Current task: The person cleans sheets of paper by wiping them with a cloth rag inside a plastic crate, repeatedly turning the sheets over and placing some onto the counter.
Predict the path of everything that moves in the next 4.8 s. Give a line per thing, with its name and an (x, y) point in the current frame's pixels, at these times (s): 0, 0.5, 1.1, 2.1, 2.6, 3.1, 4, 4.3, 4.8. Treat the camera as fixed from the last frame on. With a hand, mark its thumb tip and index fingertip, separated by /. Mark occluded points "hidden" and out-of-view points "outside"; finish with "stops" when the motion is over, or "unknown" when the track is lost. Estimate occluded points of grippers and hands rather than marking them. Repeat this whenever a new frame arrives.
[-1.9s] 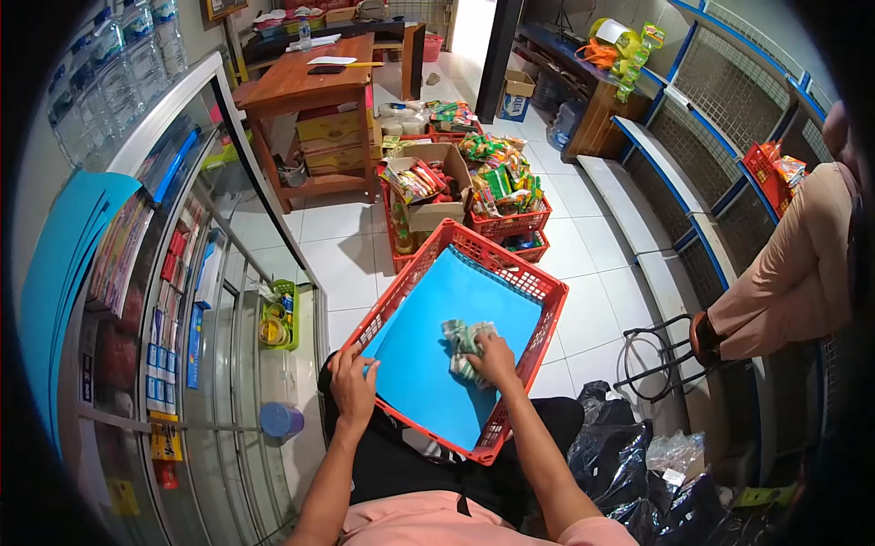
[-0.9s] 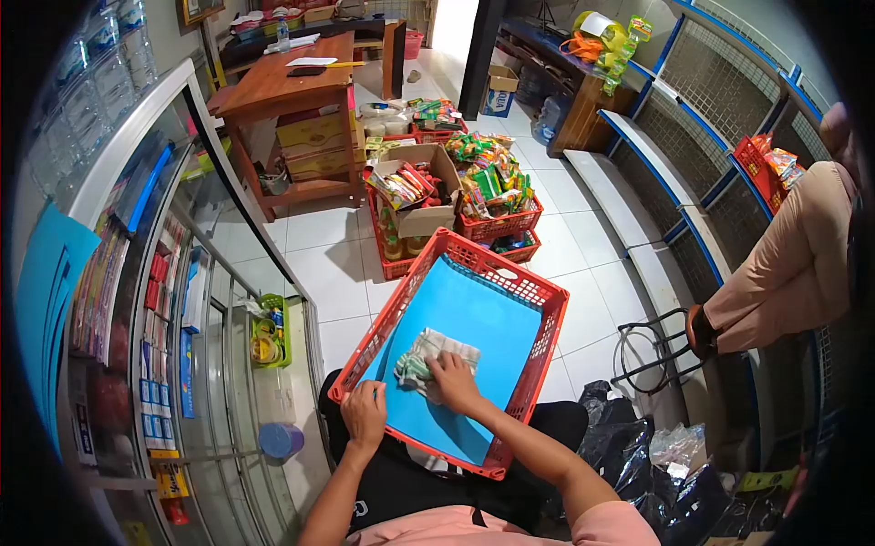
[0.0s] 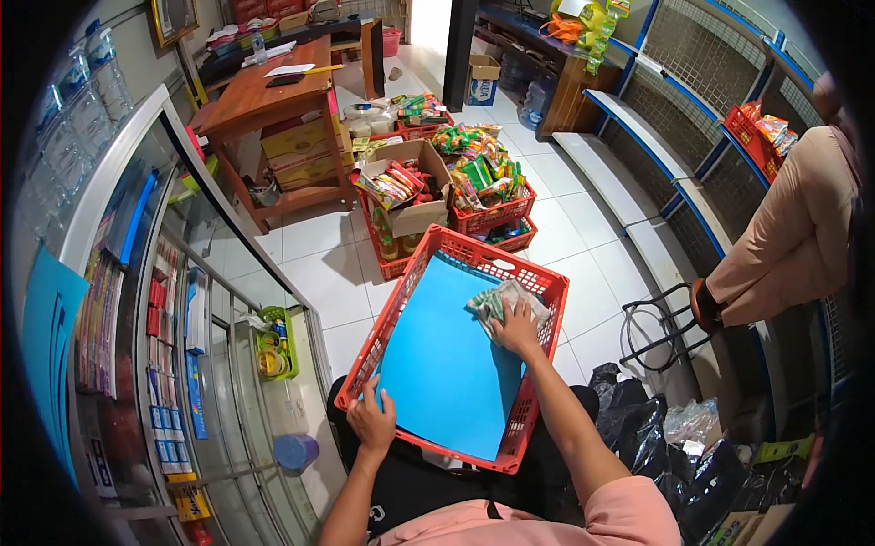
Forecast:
green and white cloth rag: (505, 307) (465, 412) (460, 305) (433, 413) (481, 393) (451, 331) (500, 306) (490, 372) (451, 419)
right hand: (490, 322)/(504, 299) (459, 437)/(458, 402) (444, 314)/(458, 292) (451, 433)/(428, 420) (479, 417)/(470, 394) (431, 358)/(435, 331) (480, 317)/(496, 294) (481, 391)/(486, 367) (444, 429)/(433, 418)

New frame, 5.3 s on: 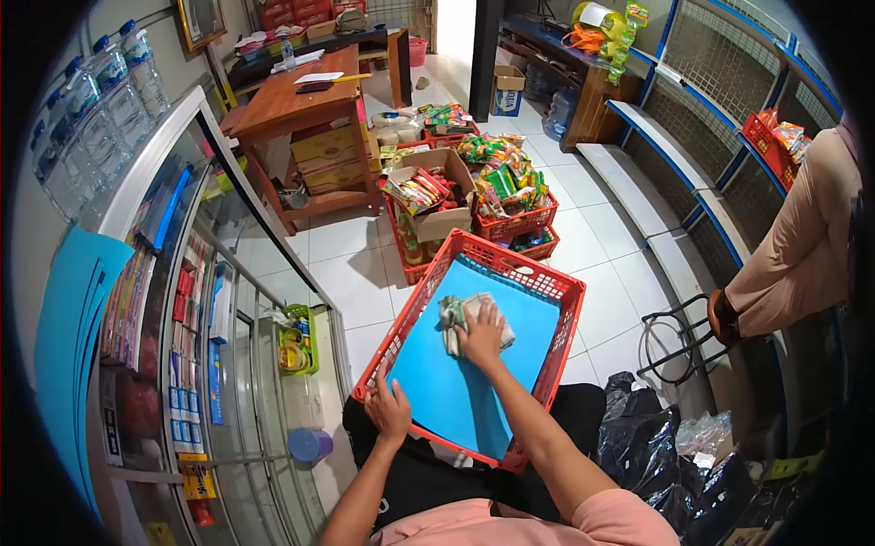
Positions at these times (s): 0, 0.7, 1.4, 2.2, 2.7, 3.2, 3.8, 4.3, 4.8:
green and white cloth rag: (472, 321) (497, 349) (466, 298) (477, 348) (482, 314) (483, 356) (477, 363) (446, 382) (490, 336)
right hand: (452, 331)/(461, 308) (490, 364)/(490, 336) (448, 312)/(456, 287) (489, 339)/(500, 326) (497, 326)/(490, 315) (486, 359)/(474, 353) (472, 366)/(470, 350) (438, 394)/(423, 370) (471, 342)/(478, 317)

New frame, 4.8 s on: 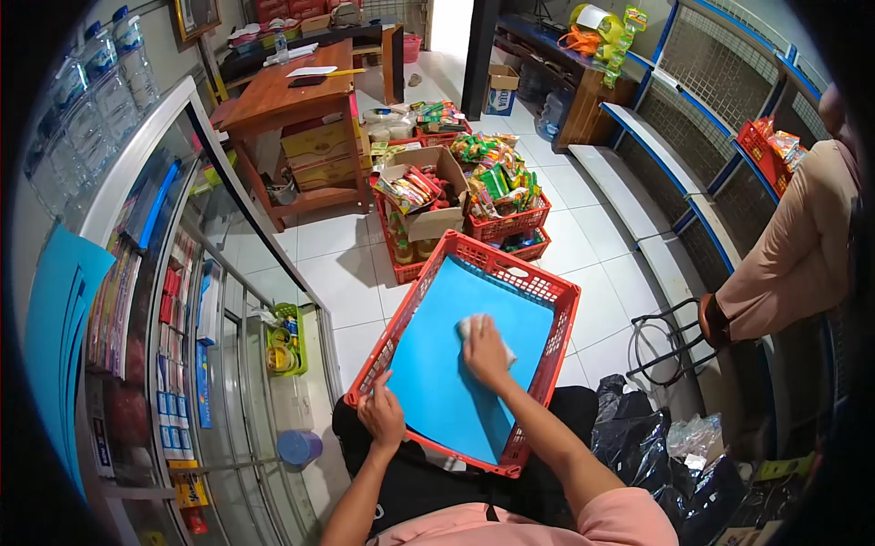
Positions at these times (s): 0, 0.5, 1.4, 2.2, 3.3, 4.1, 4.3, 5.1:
green and white cloth rag: (484, 340) (442, 332) (532, 322) (507, 312) (487, 431) (459, 413) (501, 372) (505, 369)
left hand: (387, 392)/(389, 375) (387, 395)/(392, 380) (386, 396)/(390, 380) (386, 394)/(388, 379) (384, 393)/(387, 374) (382, 411)/(395, 383) (390, 404)/(402, 382) (390, 400)/(393, 394)
right hand: (465, 346)/(472, 320) (427, 337)/(429, 312) (521, 329)/(537, 313) (490, 310)/(501, 290) (483, 445)/(459, 436) (451, 426)/(446, 396) (482, 386)/(489, 358) (494, 377)/(494, 352)

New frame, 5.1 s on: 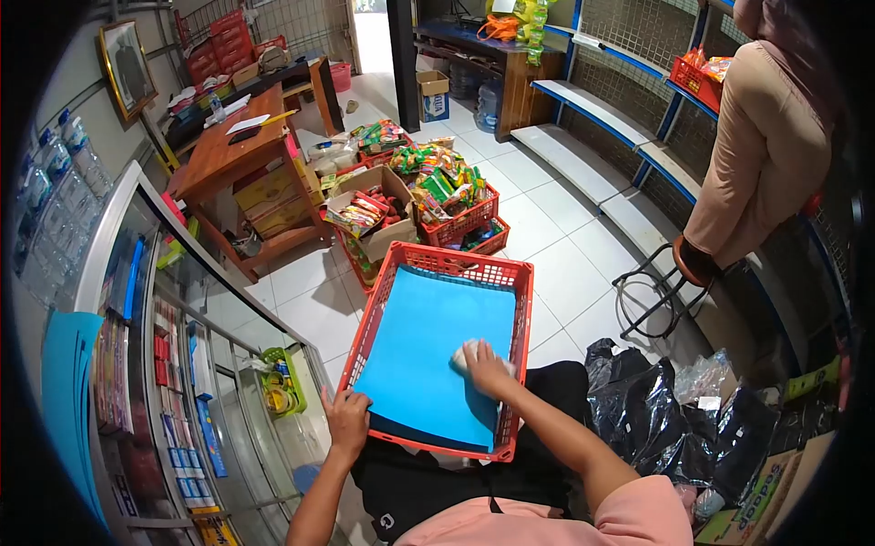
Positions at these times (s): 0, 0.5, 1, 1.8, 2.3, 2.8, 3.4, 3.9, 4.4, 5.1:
green and white cloth rag: (479, 360) (426, 370) (481, 319) (510, 256) (386, 387) (464, 342) (472, 326) (424, 323) (424, 310) (440, 292)
blue paper sheet: (436, 354) (434, 350) (429, 351) (377, 302) (415, 339) (398, 357) (400, 360) (393, 364) (399, 371) (398, 371)
left hand: (370, 411)/(371, 405) (404, 418)/(410, 404) (399, 419)/(415, 397) (308, 387)/(302, 378) (362, 397)/(361, 384) (357, 404)/(348, 389) (356, 404)/(344, 390) (338, 444)/(327, 434) (378, 514)/(377, 514) (378, 519)/(378, 518)
right hand: (470, 370)/(464, 347) (427, 380)/(413, 355) (478, 323)/(477, 299) (512, 262)/(518, 224) (395, 398)/(374, 374) (450, 354)/(447, 328) (457, 334)/(457, 312) (416, 334)/(410, 311) (416, 316)/(411, 295) (428, 299)/(426, 279)

